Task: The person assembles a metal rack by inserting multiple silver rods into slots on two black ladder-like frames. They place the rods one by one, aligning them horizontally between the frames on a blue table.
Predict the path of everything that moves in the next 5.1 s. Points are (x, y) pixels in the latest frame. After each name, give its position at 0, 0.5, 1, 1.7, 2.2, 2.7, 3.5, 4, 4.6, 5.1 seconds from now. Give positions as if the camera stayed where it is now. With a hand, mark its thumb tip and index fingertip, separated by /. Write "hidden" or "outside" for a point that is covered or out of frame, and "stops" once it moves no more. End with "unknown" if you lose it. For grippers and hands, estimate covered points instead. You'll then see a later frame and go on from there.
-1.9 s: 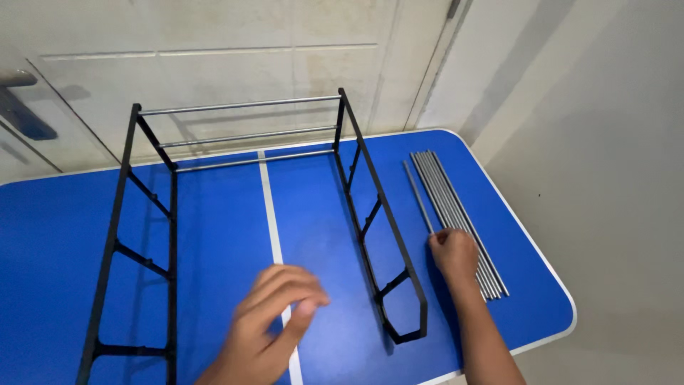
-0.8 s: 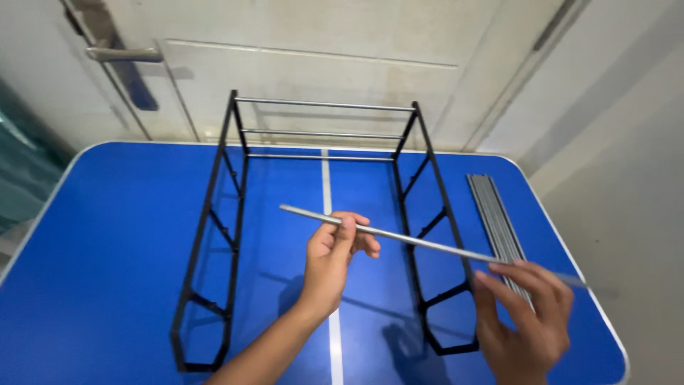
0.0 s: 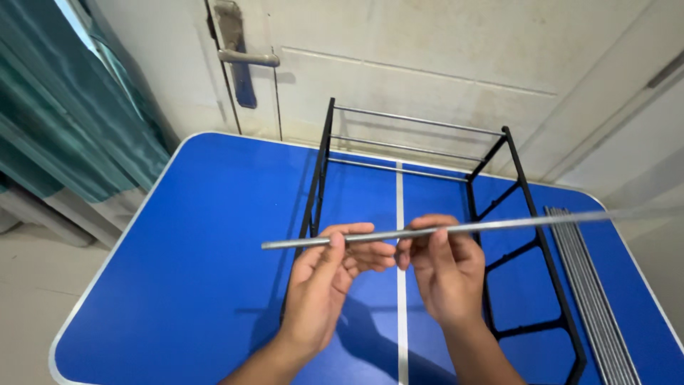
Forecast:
silver metal rod: (454, 228) (479, 179) (415, 186) (398, 177) (391, 194) (410, 201) (401, 206) (399, 210) (393, 210) (391, 211)
black-framed metal rack: (411, 230) (411, 230) (411, 230) (404, 213) (402, 214) (404, 216) (405, 214) (404, 214) (403, 220) (398, 220)
left hand: (333, 233)/(371, 229) (264, 163)/(272, 155) (308, 185)/(314, 171) (314, 186)/(318, 181) (317, 189)/(321, 185) (318, 205)/(319, 193) (319, 198)/(322, 190) (320, 200)/(320, 192) (316, 202)/(319, 191) (328, 208)/(327, 193)
right hand: (443, 231)/(416, 222) (442, 168)/(432, 165) (381, 182)/(373, 181) (372, 193)/(374, 185) (377, 194)/(370, 189) (388, 203)/(388, 199) (380, 208)/(381, 202) (379, 209)/(379, 204) (409, 222)/(413, 205) (631, 279)/(615, 278)

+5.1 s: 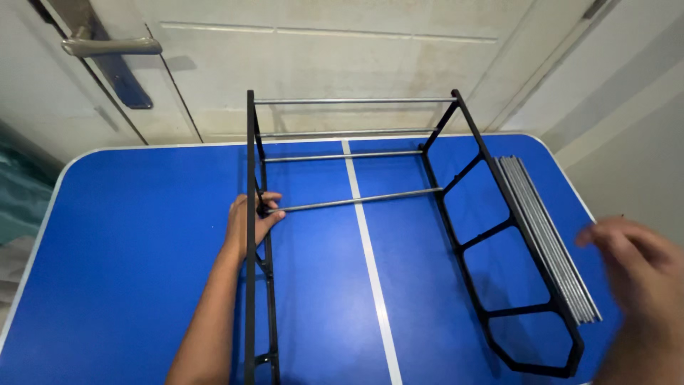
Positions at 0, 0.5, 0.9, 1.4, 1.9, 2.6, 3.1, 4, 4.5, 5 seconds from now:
left hand: (282, 214)/(278, 197) (282, 213)/(279, 204) (278, 213)/(276, 202) (277, 214)/(277, 204) (277, 214)/(275, 204) (278, 213)/(271, 200) (269, 203)/(253, 203) (210, 222)/(214, 203) (506, 308)/(507, 280) (521, 255)/(518, 242)
right hand: (614, 237)/(598, 238) (438, 208)/(444, 194) (439, 204)/(442, 191) (443, 203)/(444, 191) (442, 204)/(444, 192) (441, 203)/(443, 196) (441, 199)/(443, 193) (474, 204)/(468, 194) (525, 241)/(534, 233) (531, 235)/(534, 233)

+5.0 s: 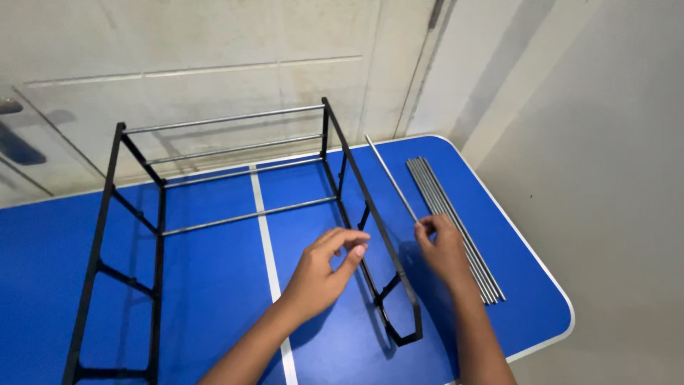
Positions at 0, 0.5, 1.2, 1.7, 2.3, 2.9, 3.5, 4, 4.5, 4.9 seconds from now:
silver metal rod: (415, 219) (294, 273) (34, 316) (4, 301) (203, 191) (201, 192) (203, 193) (221, 194) (227, 198) (234, 201)
black-framed metal rack: (246, 230) (246, 230) (246, 230) (246, 230) (246, 230) (240, 224) (237, 222) (237, 228) (232, 231) (231, 234)
left hand: (362, 250)/(365, 238) (279, 250)/(304, 249) outside/(41, 318) (16, 315)/(85, 267) (123, 223)/(120, 201) (156, 227)/(156, 216) (155, 225)/(157, 217) (162, 223)/(160, 219) (155, 222)/(158, 219) (146, 224)/(149, 219)
right hand: (415, 226)/(420, 223) (376, 259)/(377, 252) (156, 331)/(150, 316) (127, 257)/(88, 256) (220, 197)/(223, 193) (218, 200)/(225, 197) (217, 202)/(224, 199) (208, 207)/(213, 201) (250, 211)/(246, 190) (409, 224)/(405, 215)

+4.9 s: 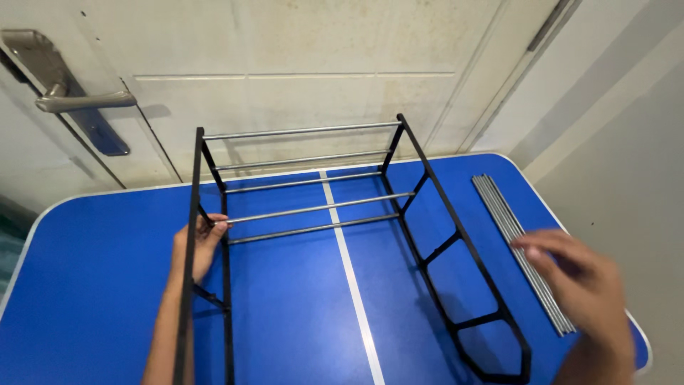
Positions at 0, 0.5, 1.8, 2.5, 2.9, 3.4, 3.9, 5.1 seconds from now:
silver metal rod: hidden hidden hidden hidden hidden (511, 239) (486, 249) (379, 267)
left hand: (225, 223)/(225, 218) (221, 220)/(222, 217) (221, 223)/(223, 219) (223, 221)/(221, 213) (216, 222)/(212, 206) (223, 268)/(226, 229) (417, 312)/(417, 288) (259, 307)/(290, 289)
right hand: (528, 251)/(522, 242) (409, 204)/(415, 187) (410, 199)/(410, 192) (407, 202)/(410, 196) (412, 197)/(413, 187) (509, 239)/(514, 233) (488, 251)/(494, 250) (456, 289)/(457, 272)

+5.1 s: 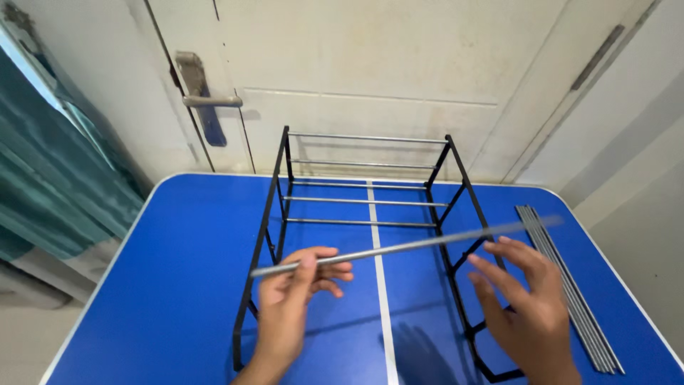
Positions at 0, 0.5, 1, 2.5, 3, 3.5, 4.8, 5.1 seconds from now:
silver metal rod: (406, 246) (295, 189) (330, 195) (369, 184) (360, 190) (361, 192) stops
left hand: (307, 258)/(332, 254) (209, 219)/(235, 204) (269, 204)/(290, 194) (269, 217)/(269, 181) (278, 211)/(265, 184) (286, 204)/(290, 197) (276, 202)/(278, 196) (275, 201)/(278, 195)
right hand: (473, 276)/(474, 258) (355, 262)/(349, 248) (332, 200)/(324, 184) (353, 188)/(353, 182) (347, 197)/(341, 188) (395, 229)/(394, 206) (475, 193)/(474, 195) (474, 193)/(474, 194)

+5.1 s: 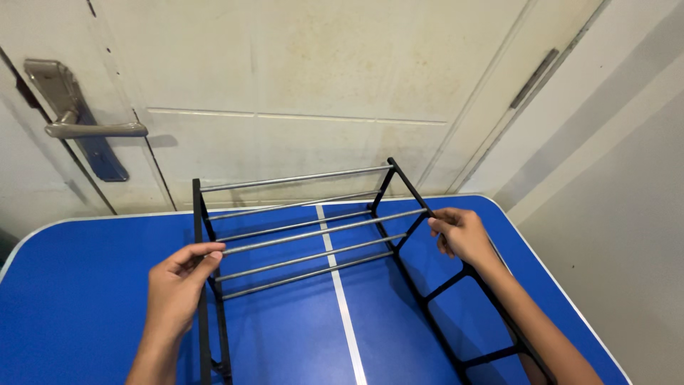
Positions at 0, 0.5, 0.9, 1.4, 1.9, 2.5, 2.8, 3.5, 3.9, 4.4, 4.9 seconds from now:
silver metal rod: (326, 231) (327, 232) (320, 238) (330, 215) stops
silver metal rod: hidden hidden hidden hidden hidden hidden (499, 281) (489, 290) (478, 278) (504, 278) (410, 266)
black-framed metal rack: (323, 286) (324, 288) (322, 297) (323, 291) (324, 282) (329, 271) stops
left hand: (218, 254)/(220, 246) (217, 255)/(219, 246) (214, 255)/(203, 230) (174, 248)/(199, 228) (205, 265)/(202, 252) (170, 261)/(175, 247) unknown
right hand: (432, 221)/(430, 220) (433, 222)/(432, 221) (430, 226)/(431, 235) (449, 224)/(424, 225) (416, 255)/(401, 252) (432, 264)/(423, 252) (493, 276)/(493, 271) (487, 292)/(494, 294) (482, 285)/(485, 285) (511, 281)/(504, 273) (451, 266)/(445, 254)

